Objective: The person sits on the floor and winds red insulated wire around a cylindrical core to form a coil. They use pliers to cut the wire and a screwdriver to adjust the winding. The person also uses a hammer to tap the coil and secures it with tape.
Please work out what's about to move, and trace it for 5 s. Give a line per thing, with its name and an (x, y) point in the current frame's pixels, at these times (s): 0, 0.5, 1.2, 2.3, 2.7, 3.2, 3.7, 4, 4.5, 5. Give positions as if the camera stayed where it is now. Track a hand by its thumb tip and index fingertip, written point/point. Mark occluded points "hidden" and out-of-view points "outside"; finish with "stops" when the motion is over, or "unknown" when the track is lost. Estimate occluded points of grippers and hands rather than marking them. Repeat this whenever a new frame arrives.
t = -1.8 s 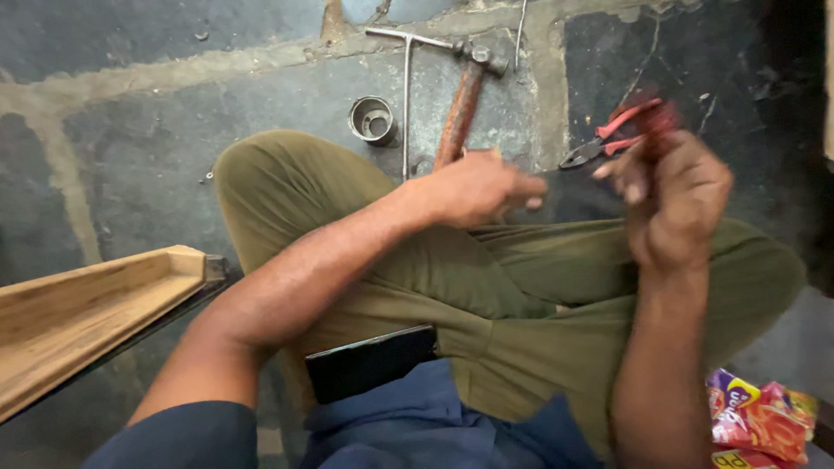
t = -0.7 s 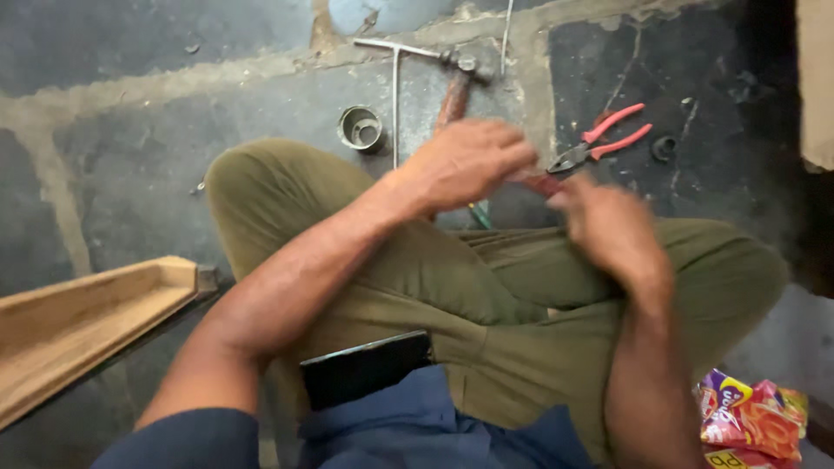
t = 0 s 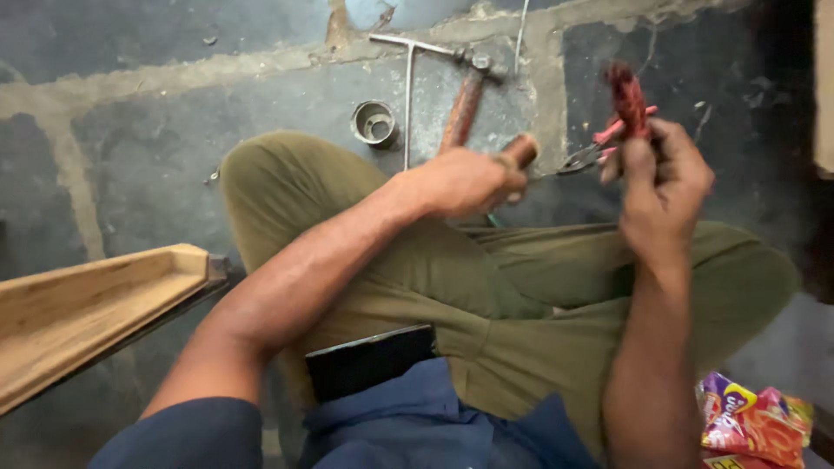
red copper wire bundle: (629, 103) (610, 121) (532, 216) (541, 204) (538, 131) (517, 110) (510, 128) (541, 131) (515, 143) (534, 131)
left hand: (509, 196)/(513, 195) (511, 185)/(533, 178) (527, 146)/(529, 142) (531, 212)/(544, 189) (515, 147)/(540, 127) (527, 147)/(534, 114) (543, 151)/(535, 128) (541, 155)/(545, 131) (544, 171)/(500, 133) (530, 148)/(525, 117)
right hand: (616, 148)/(610, 143) (606, 150)/(608, 140) (562, 217)/(555, 198) (586, 153)/(582, 152) (526, 174)/(523, 156) (540, 167)/(533, 153) (505, 181)/(536, 167) (532, 165)/(546, 158) (513, 180)/(533, 161) (532, 160)/(531, 157)

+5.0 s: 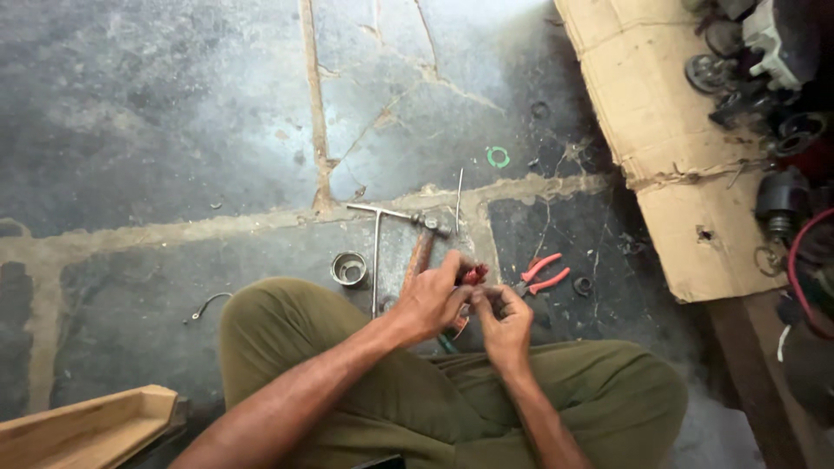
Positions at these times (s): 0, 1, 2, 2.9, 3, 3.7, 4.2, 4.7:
red copper wire bundle: (474, 275) (470, 262) (500, 292) (523, 299) (521, 303) (497, 330) (530, 288) (519, 295)
left hand: (473, 287)/(468, 266) (469, 282)/(471, 269) (468, 295)/(469, 288) (482, 318)/(498, 304) (478, 311)/(485, 300) (472, 313)/(484, 305) (467, 335)/(475, 329) (474, 311)/(485, 303)
right hand: (476, 295)/(475, 293) (464, 306)/(468, 287) (498, 299)/(504, 282) (523, 303)/(527, 294) (510, 303)/(520, 293) (503, 325)/(502, 316) (532, 296)/(533, 287) (507, 299)/(518, 288)

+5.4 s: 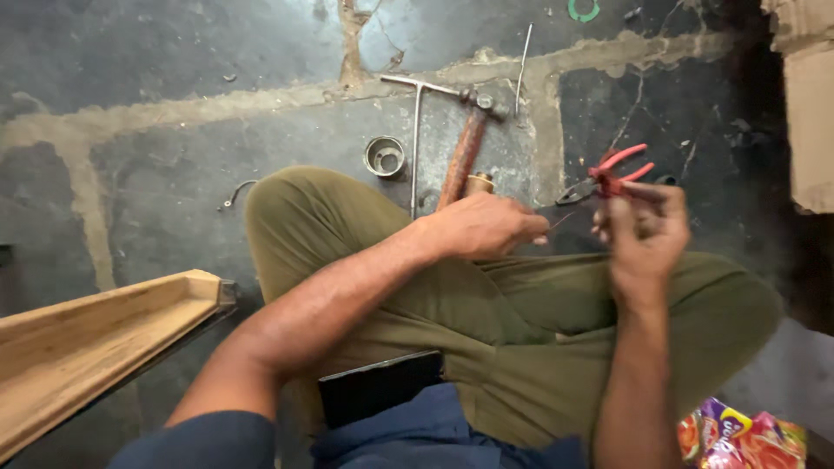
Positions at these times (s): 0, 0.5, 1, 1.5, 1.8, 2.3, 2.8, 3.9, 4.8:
red copper wire bundle: (609, 185) (554, 216) (536, 243) (588, 221) (531, 236) (539, 250) (620, 200) (565, 214) (514, 257)
left hand: (531, 236)/(531, 232) (528, 206)/(540, 194) (533, 210)/(535, 198) (535, 221)/(546, 207) (529, 207)/(535, 198) (529, 205)/(545, 196) (523, 245)/(518, 238) (536, 226)/(550, 218) (532, 204)/(542, 196)
right hand: (604, 211)/(610, 199) (560, 221)/(565, 209) (556, 241)/(554, 230) (582, 233)/(582, 216) (553, 244)/(557, 225) (558, 255)/(555, 239) (619, 224)/(623, 209) (568, 226)/(580, 210) (541, 265)/(547, 248)

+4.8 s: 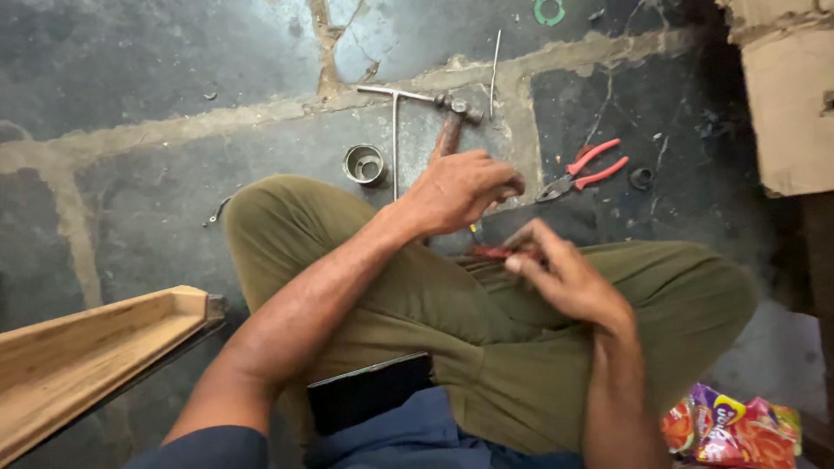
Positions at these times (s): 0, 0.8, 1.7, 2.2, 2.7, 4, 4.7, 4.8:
red copper wire bundle: (493, 253) (504, 235) (517, 249) (586, 191) (581, 175) (579, 213) (616, 160) (612, 167)
left hand: (505, 199)/(514, 191) (509, 195)/(517, 189) (509, 211)/(520, 205) (492, 244)/(496, 243) (495, 229)/(510, 226) (500, 238)/(503, 232) (509, 256)/(508, 246) (496, 241)/(496, 224)
right hand: (519, 259)/(524, 242) (530, 248)/(537, 232) (538, 258)/(540, 240) (592, 216)/(595, 201) (580, 193)/(585, 181) (612, 225)/(596, 214) (627, 192)/(624, 173) (627, 190)/(621, 179)

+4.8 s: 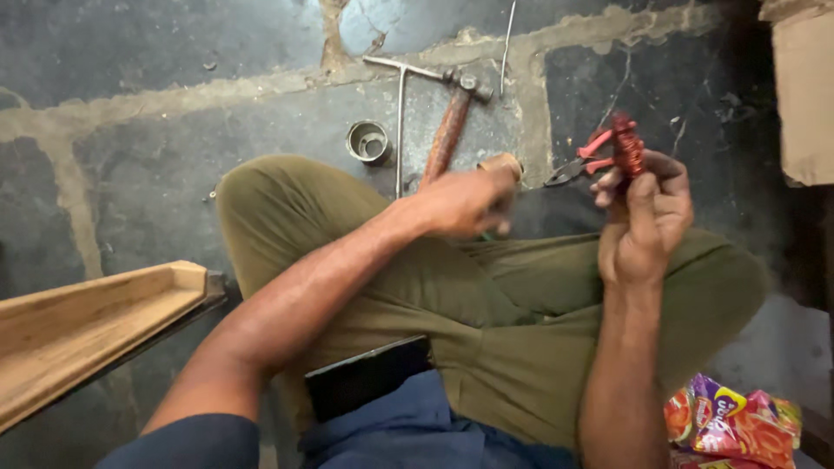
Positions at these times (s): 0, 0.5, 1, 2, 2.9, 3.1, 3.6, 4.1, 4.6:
red copper wire bundle: (628, 149) (590, 166) (565, 172) (509, 240) (622, 160) (614, 161) (589, 162) (600, 193) (663, 169)
cream wire spool: (500, 168) (500, 168) (500, 168) hidden (528, 197) (522, 206) (536, 192) (520, 202) (520, 208)
brown paper sleeve: (499, 165) hidden hidden hidden (518, 195) (516, 190) (490, 95) (590, 64) hidden
left hand: (502, 224)/(502, 207) (507, 185)/(525, 180) (510, 176)/(521, 172) (508, 207)/(524, 173) (526, 220)/(540, 188) (518, 194)/(523, 190) (493, 128)/(470, 101) (513, 228)/(537, 191) (515, 228)/(541, 202)
right hand: (643, 173)/(637, 162) (586, 173)/(600, 167) (579, 185)/(588, 172) (537, 234)/(522, 225) (647, 177)/(621, 172) (640, 174)/(612, 163) (615, 170)/(582, 167) (629, 194)/(585, 191) (678, 184)/(632, 185)

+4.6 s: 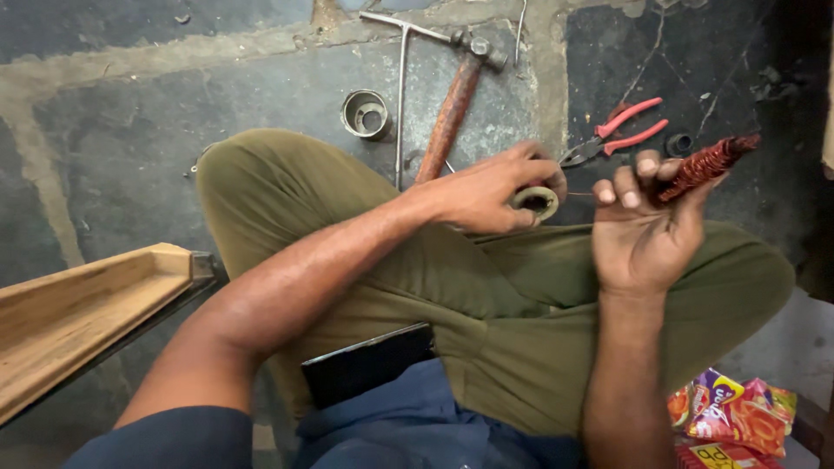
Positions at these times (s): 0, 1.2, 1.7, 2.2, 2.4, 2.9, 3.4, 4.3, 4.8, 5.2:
red copper wire bundle: (704, 165) (637, 145) (628, 127) (598, 144) (590, 151) (523, 218) (568, 158) (535, 171) (549, 189) (547, 200)
cream wire spool: (536, 202) (486, 117) (517, 189) (514, 206) (511, 205) (497, 175) (511, 173) (495, 195) (494, 203) (498, 209)
left hand: (528, 223)/(559, 195) (522, 150)/(520, 95) (529, 233)/(541, 203) (512, 241)/(527, 200) (509, 239)/(519, 200) (510, 222)/(503, 186) (534, 220)/(537, 191) (514, 219)/(513, 205) (506, 226)/(509, 209) (510, 240)/(516, 217)
right hand: (718, 183)/(665, 182) (666, 156)/(613, 150) (632, 151)/(606, 143) (611, 158)/(582, 157) (608, 180)/(591, 165) (544, 234)/(551, 215) (577, 181)/(575, 152) (564, 211)/(560, 169) (539, 220)/(573, 176) (548, 219)/(564, 189)

